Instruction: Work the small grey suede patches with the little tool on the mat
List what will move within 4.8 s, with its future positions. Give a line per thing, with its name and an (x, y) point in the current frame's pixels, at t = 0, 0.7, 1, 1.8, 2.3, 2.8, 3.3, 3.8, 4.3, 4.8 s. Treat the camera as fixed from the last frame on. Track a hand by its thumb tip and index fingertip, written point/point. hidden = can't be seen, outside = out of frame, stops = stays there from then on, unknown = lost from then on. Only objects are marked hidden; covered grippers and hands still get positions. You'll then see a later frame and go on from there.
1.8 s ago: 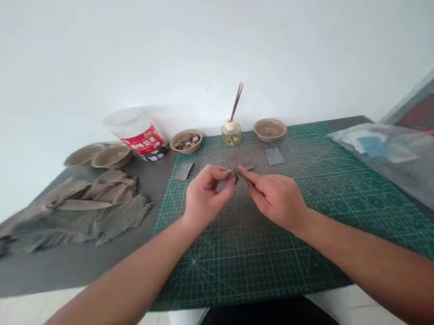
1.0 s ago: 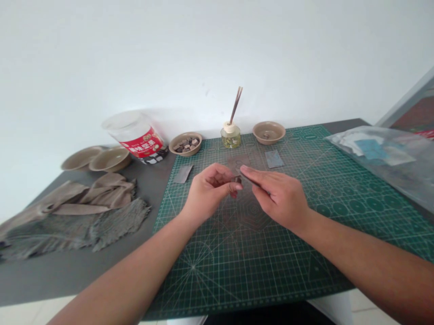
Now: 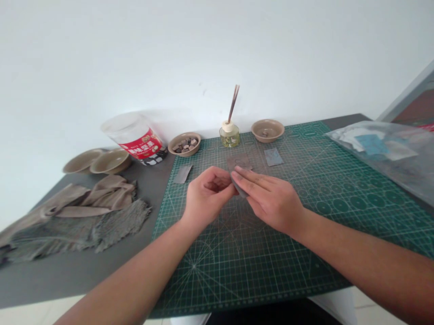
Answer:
small grey sanding patch: (239, 186) (246, 179) (239, 185) (242, 183) (244, 179) (244, 179) (251, 171) (249, 176) (243, 195) (243, 197)
small dark wooden piece: (234, 180) (232, 174) (232, 176) (233, 181) (233, 178) (232, 179) (232, 172) (234, 175) (238, 171) (251, 191)
left hand: (237, 183)/(231, 184) (237, 181)/(226, 178) (239, 187)/(227, 188) (239, 186)/(224, 189) (237, 182)/(230, 181) (236, 182)/(230, 182) (236, 180)/(229, 176) (237, 181)/(232, 177) (236, 181)/(232, 175) (240, 195)/(243, 185)
right hand: (250, 188)/(229, 176) (253, 184)/(236, 170) (250, 188)/(230, 174) (249, 189)/(230, 173) (250, 185)/(233, 170) (250, 187)/(232, 172) (254, 180)/(239, 162) (250, 181)/(239, 171) (246, 186)/(241, 168) (251, 196)/(252, 195)

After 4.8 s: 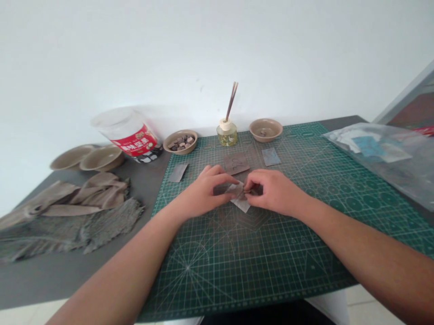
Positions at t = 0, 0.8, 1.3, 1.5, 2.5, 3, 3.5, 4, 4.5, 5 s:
small dark wooden piece: (247, 191) (240, 194) (246, 193) (245, 201) (245, 195) (241, 190) (245, 196) (239, 206) (240, 205) (238, 192)
left hand: (235, 195)/(239, 186) (232, 195)/(235, 191) stops
right hand: (247, 197)/(248, 196) (242, 203)/(246, 207) (248, 203)/(251, 206) (247, 206)/(249, 208) (244, 201)/(250, 205) (242, 195)/(247, 199) (242, 201)/(249, 205) (241, 208)/(248, 213) (239, 206)/(246, 212) (237, 196)/(243, 200)

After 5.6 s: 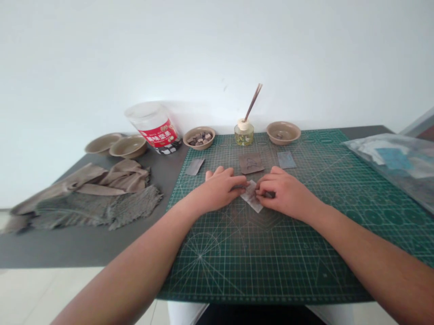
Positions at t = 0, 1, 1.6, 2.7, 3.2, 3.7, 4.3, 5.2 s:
small dark wooden piece: (258, 192) (253, 200) (252, 195) (253, 188) (257, 194) (258, 202) (250, 191) (255, 200)

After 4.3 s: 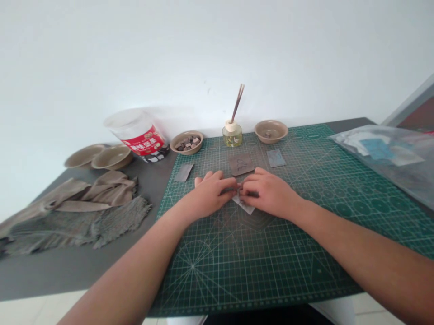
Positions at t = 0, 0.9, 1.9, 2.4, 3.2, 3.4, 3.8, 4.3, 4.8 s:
small grey sanding patch: (243, 200) (243, 196) (246, 198) (242, 196) (247, 203) (239, 191) (230, 179) (210, 173) (209, 167)
small grey sanding patch: (184, 172) (184, 172) (184, 172) (184, 172) (184, 172) (184, 172) (184, 172) (197, 177) (215, 183)
small dark wooden piece: (241, 193) (247, 203) (247, 186) (248, 195) (253, 175) (257, 171) (262, 165) (265, 164) (260, 169)
left hand: (235, 192)/(237, 192) (236, 192)/(238, 191) (237, 192)/(238, 191) (229, 181)/(232, 182) (235, 200)/(242, 190) (229, 192)/(230, 185) (226, 188)/(230, 183) (213, 175)/(212, 169) unknown
right hand: (244, 198)/(249, 201) (251, 207)/(257, 210) (248, 193)/(250, 192) (250, 197)/(249, 195) (255, 182)/(253, 177) (258, 177)/(256, 172) (263, 171)/(263, 167) (265, 170)/(265, 166) (261, 175)/(260, 172)

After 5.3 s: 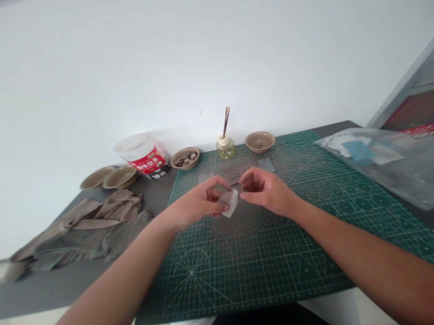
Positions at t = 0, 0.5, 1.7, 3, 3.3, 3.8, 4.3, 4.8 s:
small grey sanding patch: (229, 202) (232, 200) (238, 189) (238, 192) (238, 197) (238, 196) (237, 193) (236, 197)
small dark wooden piece: (241, 189) (232, 188) (230, 192) (230, 195) hidden hidden hidden hidden
left hand: (229, 209)/(230, 192) (237, 202)/(232, 200) (234, 201)/(228, 191) (234, 203)/(234, 194) (234, 205)/(234, 195) stops
right hand: (240, 197)/(243, 187) (232, 195)/(232, 191) (239, 199)/(240, 199) (236, 198)/(230, 196) (236, 201)/(229, 198) (236, 202)/(229, 199) (237, 199)/(228, 197) (237, 201)/(230, 200)

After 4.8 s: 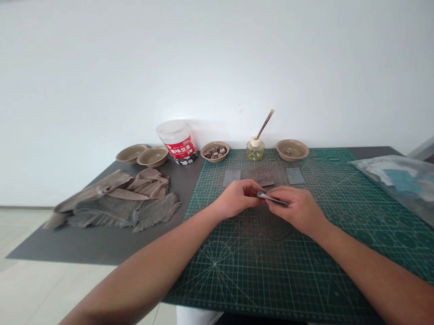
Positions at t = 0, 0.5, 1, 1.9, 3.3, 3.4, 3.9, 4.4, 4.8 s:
small grey sanding patch: (273, 199) (273, 199) (273, 200) (274, 200) (261, 197) (263, 191) (273, 187) (264, 190) (265, 189)
left hand: (264, 207)/(265, 197) (265, 206)/(264, 197) (265, 206)/(266, 197) (266, 208)/(263, 198) (261, 199)/(254, 198) (261, 198)/(253, 198) (262, 190)/(254, 192) (259, 196)/(254, 196) (262, 193)/(254, 195)
right hand: (269, 203)/(262, 199) (270, 202)/(262, 198) (269, 203)/(261, 201) (269, 204)/(262, 203) (269, 202)/(257, 188) (269, 202)/(257, 187) (274, 191)/(263, 179) (271, 198)/(256, 185) (273, 198)/(258, 182)

